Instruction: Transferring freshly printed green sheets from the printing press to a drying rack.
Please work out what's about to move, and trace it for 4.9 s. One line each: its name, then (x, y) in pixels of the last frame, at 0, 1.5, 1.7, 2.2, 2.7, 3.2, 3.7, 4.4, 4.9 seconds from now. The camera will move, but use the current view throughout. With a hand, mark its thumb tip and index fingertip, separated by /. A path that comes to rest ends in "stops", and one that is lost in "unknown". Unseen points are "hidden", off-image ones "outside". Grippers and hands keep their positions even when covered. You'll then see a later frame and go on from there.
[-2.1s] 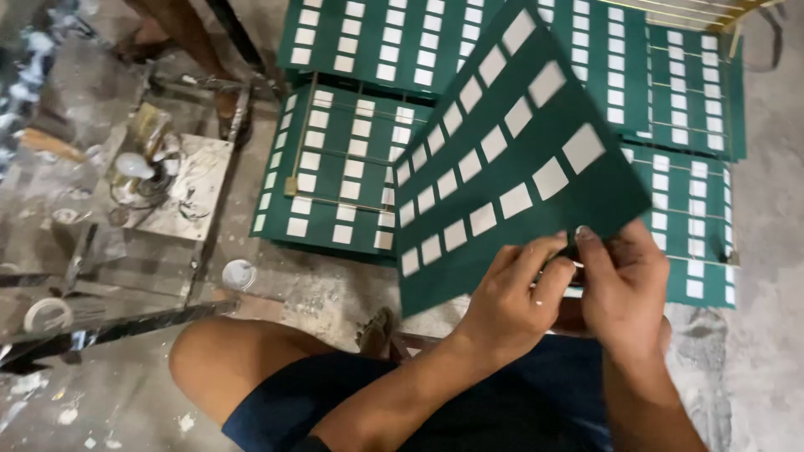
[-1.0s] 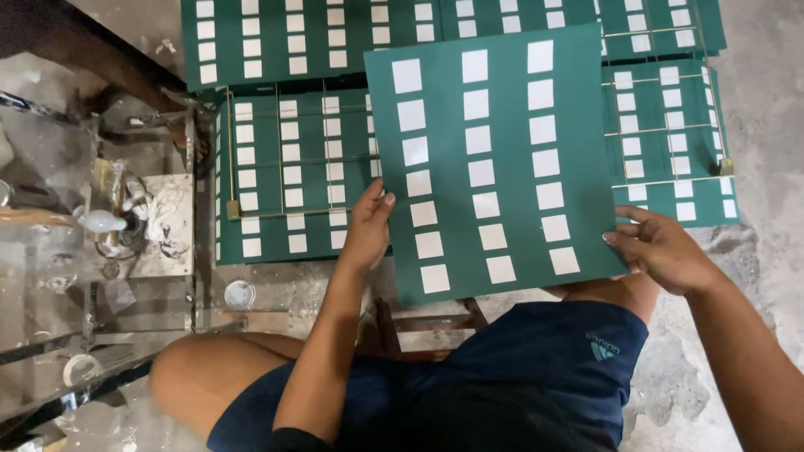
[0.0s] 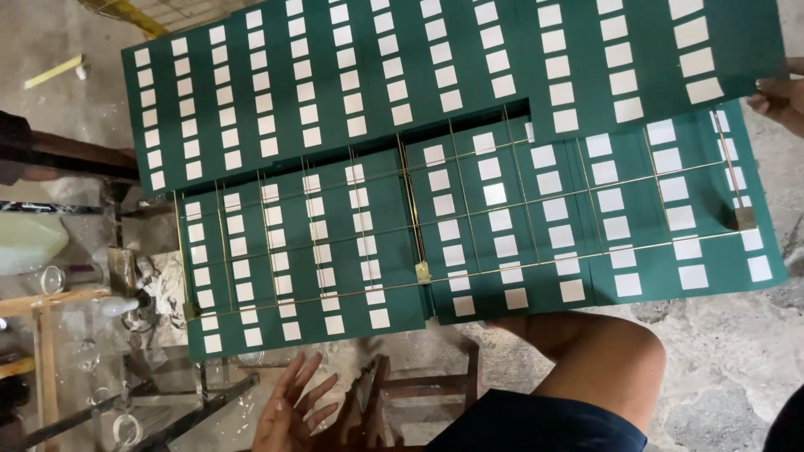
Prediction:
green sheet with white squares: (638, 44) (413, 150) (413, 150) hidden hidden hidden hidden hidden hidden
green sheet with white squares: hidden hidden hidden hidden hidden outside outside (289, 371) (259, 274)
left hand: (281, 385)/(299, 358) (296, 442)/(257, 404) (289, 442)/(250, 405) outside (163, 448)/(129, 447) (186, 406)/(161, 391) (150, 412)/(142, 391) (193, 413)/(195, 391) (161, 419)/(170, 404)
right hand: (781, 81)/(772, 76) (507, 306)/(502, 274) (392, 390)/(374, 350) outside/(167, 434) outside outside outside (342, 362)/(339, 356) (292, 288)/(308, 253)

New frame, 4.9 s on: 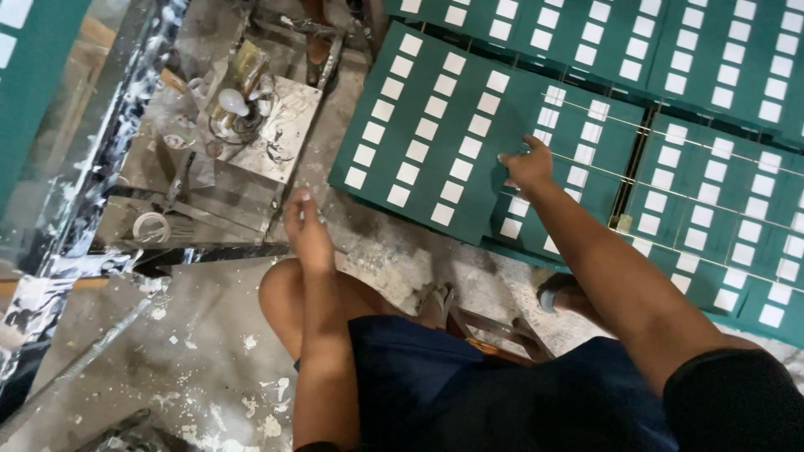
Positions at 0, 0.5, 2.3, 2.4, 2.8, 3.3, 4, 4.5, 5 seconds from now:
green sheet with white squares: (433, 132) (423, 124) (401, 133) stops
green sheet with white squares: hidden hidden hidden hidden hidden hidden outside (96, 28) (467, 180)
left hand: (304, 196)/(307, 190) (351, 189)/(351, 184) (526, 330)/(548, 302) (516, 337)/(534, 297) (465, 258)/(451, 222) (387, 232)/(355, 206) (366, 211)/(340, 190) (344, 196)/(328, 176) (322, 189)/(339, 175)
right hand: (498, 154)/(525, 135) (498, 147)/(511, 146) unknown

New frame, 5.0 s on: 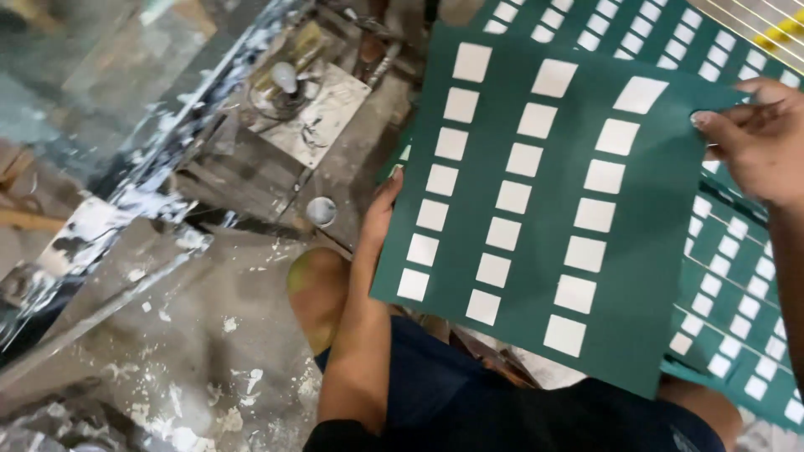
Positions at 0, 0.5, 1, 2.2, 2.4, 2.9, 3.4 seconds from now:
green sheet with white squares: (534, 201) (562, 231) (582, 209) (577, 198) stops
left hand: (397, 177)/(415, 168) (457, 184)/(469, 170) (447, 208)/(440, 213) (471, 217)/(464, 221) (467, 217)/(461, 224) (462, 220)/(457, 229) (458, 223)/(452, 231)
right hand: (700, 115)/(712, 112) (625, 291)/(624, 280) (647, 271)/(655, 260) (609, 302)/(625, 273) (607, 307)/(625, 278) (593, 301)/(609, 279) (568, 269)/(583, 251)

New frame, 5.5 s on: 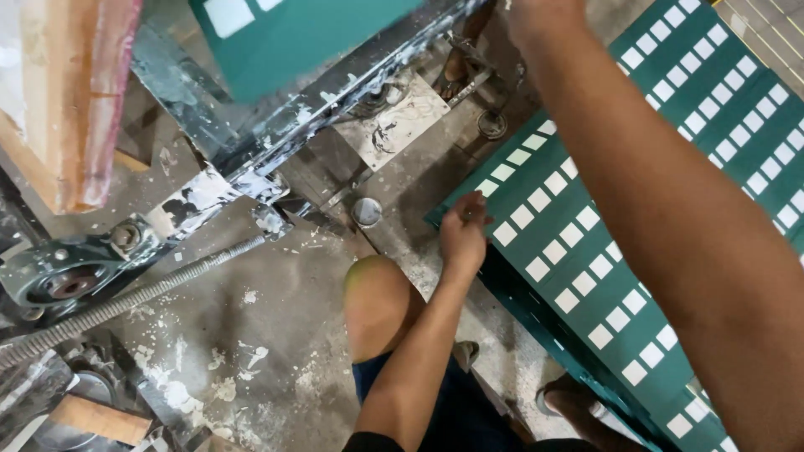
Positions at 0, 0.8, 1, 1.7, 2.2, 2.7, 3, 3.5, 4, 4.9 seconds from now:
green sheet with white squares: (301, 31) (666, 319) (644, 313) (788, 412) (789, 412) (747, 367) stops
left hand: (485, 203)/(483, 196) (604, 278)/(615, 274) (609, 279)/(618, 274) (630, 282)/(636, 274) (621, 291)/(626, 278) (579, 265)/(583, 265) (543, 260)/(550, 255) (533, 259)/(542, 258) (544, 258)/(552, 260) (481, 212)/(495, 215)
right hand: outside outside (732, 420)/(733, 400) outside outside outside (717, 440)/(709, 436) (565, 381)/(560, 377) (570, 381)/(569, 372) outside

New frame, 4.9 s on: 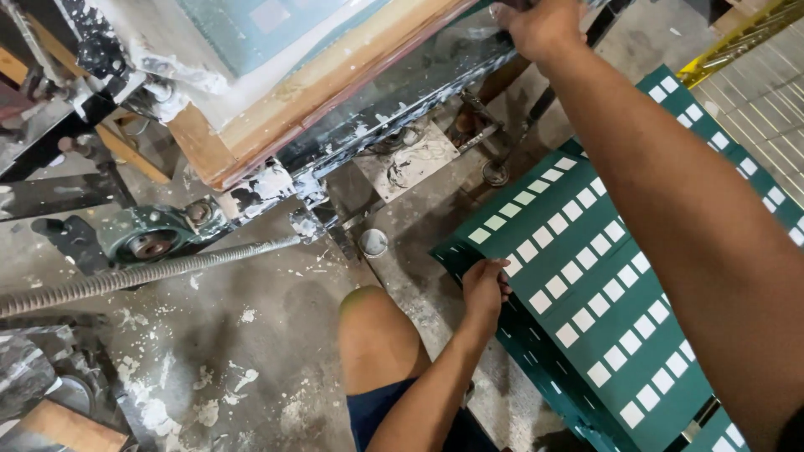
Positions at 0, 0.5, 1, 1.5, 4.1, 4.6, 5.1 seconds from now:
green sheet with white squares: hidden (403, 36) (524, 72) (663, 414) outside stops
gold wire rack shelf: (760, 100) (760, 100) (760, 100) (760, 100) (760, 100) outside outside
left hand: (496, 262)/(510, 266) (488, 255)/(500, 257) (484, 250)/(496, 252) (555, 315)/(571, 303) (551, 343)/(545, 333) unknown
right hand: (502, 6)/outside outside (668, 57)/(689, 48) outside outside outside unknown

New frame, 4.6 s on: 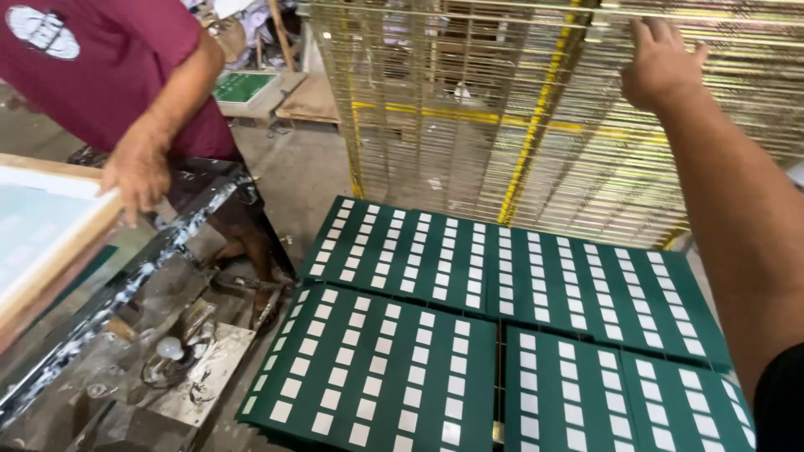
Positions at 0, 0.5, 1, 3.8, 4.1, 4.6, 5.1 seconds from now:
green sheet with white squares: hidden hidden hidden (233, 320) (329, 295) (401, 241) (438, 214)
gold wire rack shelf: (534, 119) (516, 214) (498, 307) (439, 325) stops

